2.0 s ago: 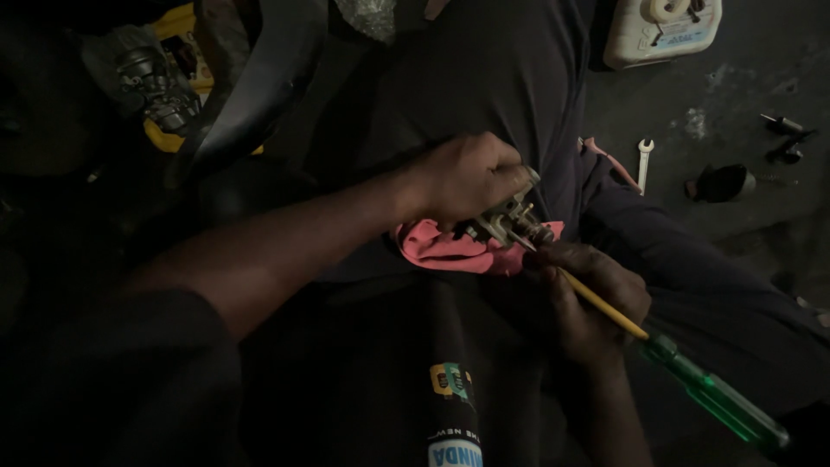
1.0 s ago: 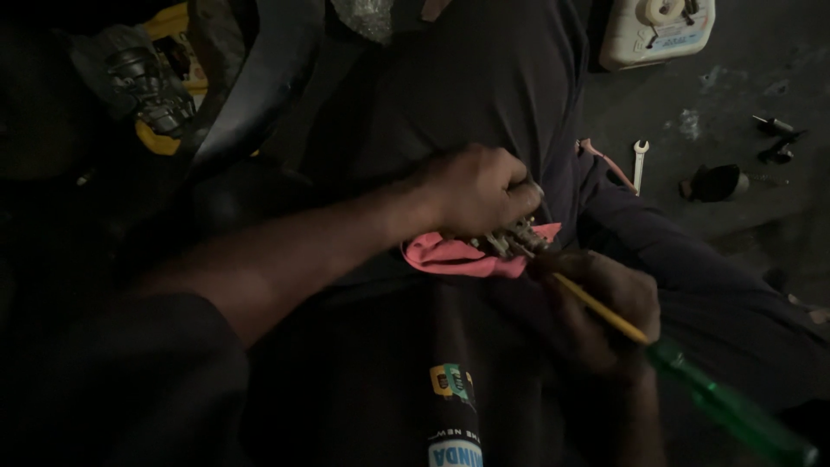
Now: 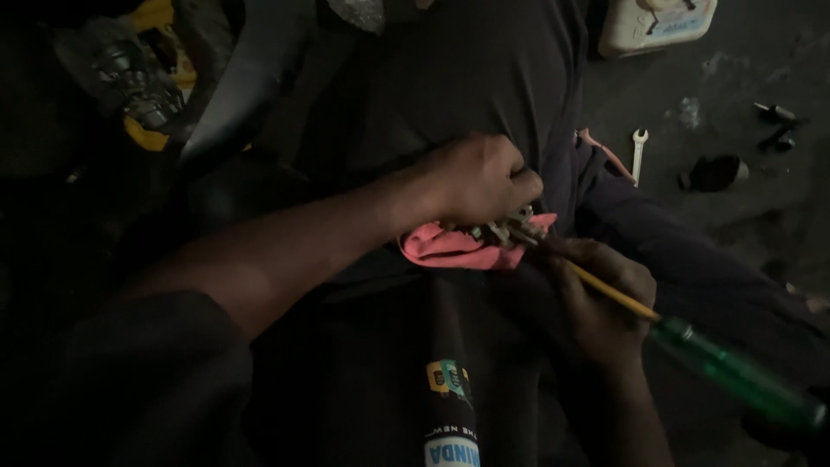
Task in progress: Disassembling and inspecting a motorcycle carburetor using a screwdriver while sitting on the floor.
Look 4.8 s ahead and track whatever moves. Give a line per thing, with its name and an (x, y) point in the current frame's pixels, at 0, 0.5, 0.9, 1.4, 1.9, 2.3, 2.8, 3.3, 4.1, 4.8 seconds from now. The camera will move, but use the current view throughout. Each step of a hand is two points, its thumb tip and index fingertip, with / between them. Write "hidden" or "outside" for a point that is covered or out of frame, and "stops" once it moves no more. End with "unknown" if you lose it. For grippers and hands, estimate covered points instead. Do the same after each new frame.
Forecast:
metal carburetor: (510, 224) (533, 241) (566, 320) (488, 217) (492, 220) (494, 222) (497, 211) (493, 214) (491, 218) (489, 223)
screwdriver with green handle and yellow shaft: (659, 320) (749, 337) (730, 335) (700, 320) (630, 345) (603, 347) (562, 359) (577, 352) (550, 360) (590, 351)
left hand: (533, 181)/(496, 208) (557, 196)/(519, 226) (608, 268)/(547, 288) (490, 188)/(461, 208) (490, 191)/(466, 206) (500, 197)/(466, 209) (503, 172)/(469, 190) (500, 177)/(471, 198) (505, 175)/(476, 195) (504, 185)/(474, 204)
right hand: (557, 258)/(555, 244) (704, 276)/(680, 270) (681, 271)/(660, 259) (651, 269)/(633, 254) (537, 271)/(542, 263) (519, 265)/(522, 258) (511, 267)/(520, 254) (509, 265)/(516, 254) (504, 272)/(510, 259) (514, 271)/(513, 255)

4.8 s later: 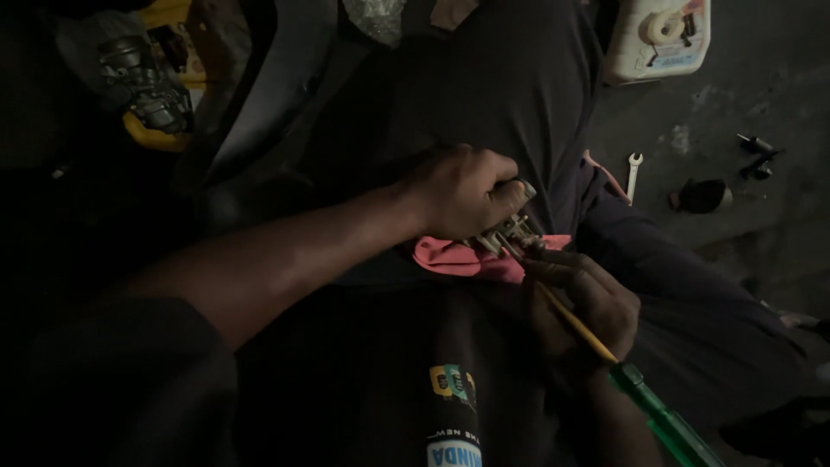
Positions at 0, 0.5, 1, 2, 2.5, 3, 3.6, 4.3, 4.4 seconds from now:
metal carburetor: (511, 228) (511, 231) (511, 231) (512, 232) (512, 235) (517, 236) (494, 176) stops
screwdriver with green handle and yellow shaft: (612, 362) (615, 373) (620, 374) (614, 365) (710, 361) (703, 358) (451, 295) (496, 259) (496, 259)
left hand: (529, 191)/(496, 208) (528, 189)/(493, 213) (534, 188)/(496, 215) (536, 187)/(497, 214) (531, 196)/(499, 215) (543, 202)/(497, 221) (503, 127)/(512, 171) (506, 132)/(506, 170) (506, 135)/(506, 174)
right hand: (536, 278)/(536, 262) (542, 285)/(551, 276) (559, 286)/(560, 283) (552, 273)/(556, 270) (640, 292)/(637, 285) (646, 322)/(612, 314) (492, 333)/(483, 294) outside unknown

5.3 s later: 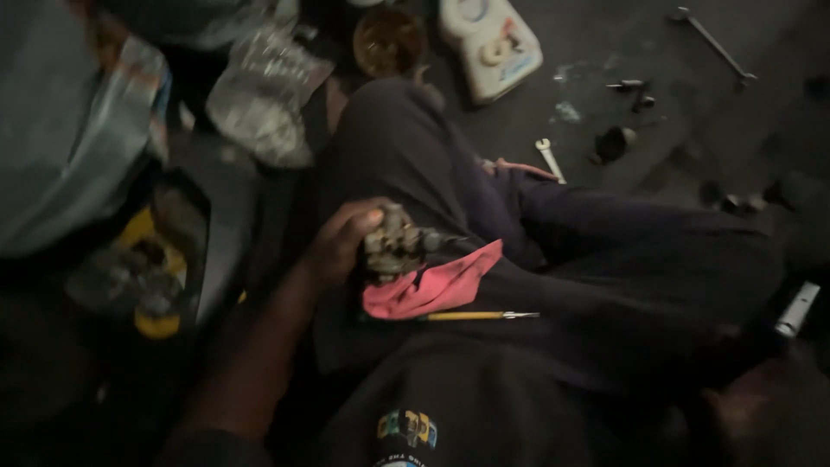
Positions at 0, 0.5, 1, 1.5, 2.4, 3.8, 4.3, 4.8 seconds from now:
metal carburetor: (396, 243) (378, 220) (369, 208) (379, 197) (393, 189) (363, 157) (439, 114) (484, 134)
screwdriver with green handle and yellow shaft: (447, 315) (447, 315) (447, 315) (447, 315) (447, 315) hidden hidden (540, 156)
pink cloth rag: (434, 285) (434, 285) (434, 285) (434, 285) (434, 285) hidden (491, 150) (491, 150)
dark mobile phone: (782, 318) (646, 364) (646, 384) hidden hidden hidden hidden hidden
left hand: (376, 216)/(403, 231) (355, 190)/(384, 205) (352, 175)/(379, 192) (358, 165)/(380, 190) (373, 159)/(400, 176) (354, 174)/(359, 161) (436, 150)/(419, 90) (481, 146)/(474, 116)
right hand: (633, 403)/(677, 368) (622, 387)/(649, 363) (616, 387)/(658, 358) (603, 371)/(612, 352) (623, 234)/(636, 219) unknown

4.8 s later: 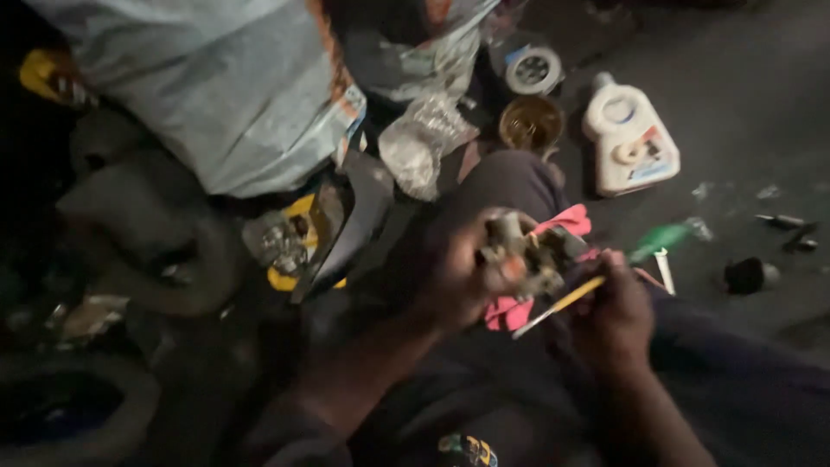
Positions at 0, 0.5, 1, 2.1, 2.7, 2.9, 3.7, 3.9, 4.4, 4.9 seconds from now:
metal carburetor: (523, 256) (500, 255) (483, 251) (503, 267) (503, 265) (503, 264) (516, 270) (511, 267) (509, 265) (515, 270)
screwdriver with green handle and yellow shaft: (599, 282) (669, 307) (651, 290) (714, 308) (632, 366) (622, 377) (607, 374) (590, 378) (594, 385) (596, 383)
left hand: (511, 265)/(524, 237) (493, 261)/(501, 236) (460, 244)/(481, 228) (510, 287)/(495, 248) (506, 283)/(485, 247) (502, 276)/(485, 242) (512, 277)/(498, 254) (513, 280)/(498, 252) (497, 259)/(493, 250) (507, 277)/(494, 257)
right hand: (608, 253)/(585, 264) (616, 299)/(625, 297) (595, 305)/(587, 286) (734, 296)/(680, 301) (570, 332)/(579, 320) (558, 324)/(559, 305) (543, 316)/(533, 302) (540, 319)/(529, 300) (540, 319)/(536, 298) (540, 314)/(543, 294)

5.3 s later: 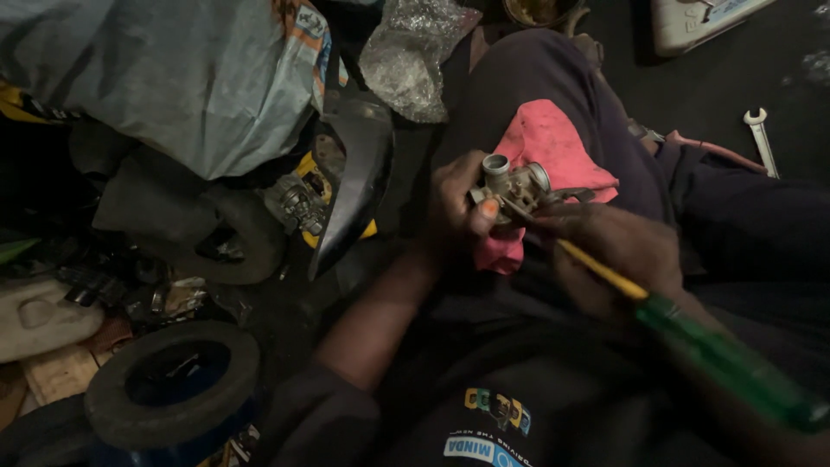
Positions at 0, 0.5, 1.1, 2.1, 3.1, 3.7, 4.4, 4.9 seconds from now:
metal carburetor: (511, 189) (516, 192) (527, 208) (518, 197) (495, 187) (503, 187) (519, 192) (515, 190)
screwdriver with green handle and yellow shaft: (643, 297) (643, 302) (703, 282) (623, 335) (601, 257) (637, 298) (654, 274) (602, 318)
left hand: (496, 202)/(486, 183) (499, 203)/(495, 183) (532, 250)/(511, 189) (522, 223)/(500, 181) (505, 203)/(491, 149) (501, 218)/(494, 166) (518, 222)/(513, 172) (516, 218)/(508, 173)
right hand: (557, 240)/(538, 214) (555, 238)/(544, 218) (589, 239)/(586, 229) (550, 265)/(543, 249) (529, 231)/(523, 216) (552, 240)/(552, 223) (557, 235)/(557, 214) (537, 247)/(530, 230)

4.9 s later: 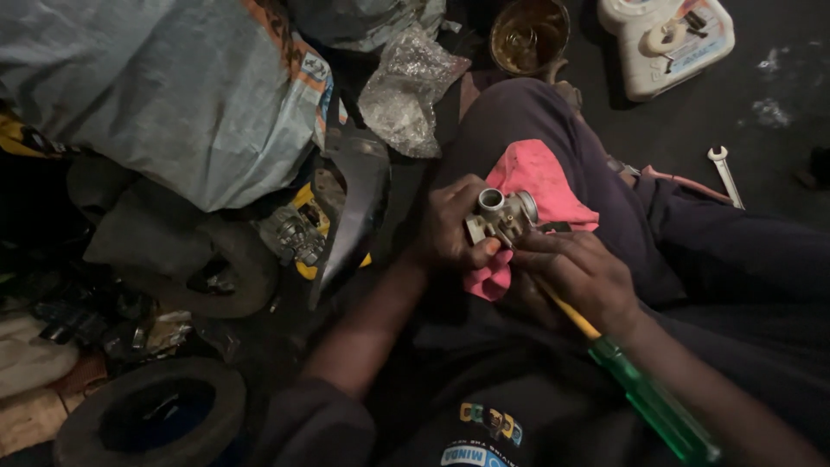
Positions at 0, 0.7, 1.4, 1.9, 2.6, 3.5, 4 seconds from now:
screwdriver with green handle and yellow shaft: (595, 337) (610, 336) (635, 309) (624, 329) (620, 328) (618, 312) (622, 329)
left hand: (504, 244)/(493, 202) (499, 235)/(487, 201) (469, 241)/(481, 210) (495, 268)/(481, 213) (499, 252)/(478, 208) stops
right hand: (527, 272)/(519, 255) (545, 264)/(539, 241) (566, 278)/(570, 264) (545, 291)/(550, 275) (532, 271)/(539, 264) (526, 262)/(532, 255) (542, 275)/(534, 259)

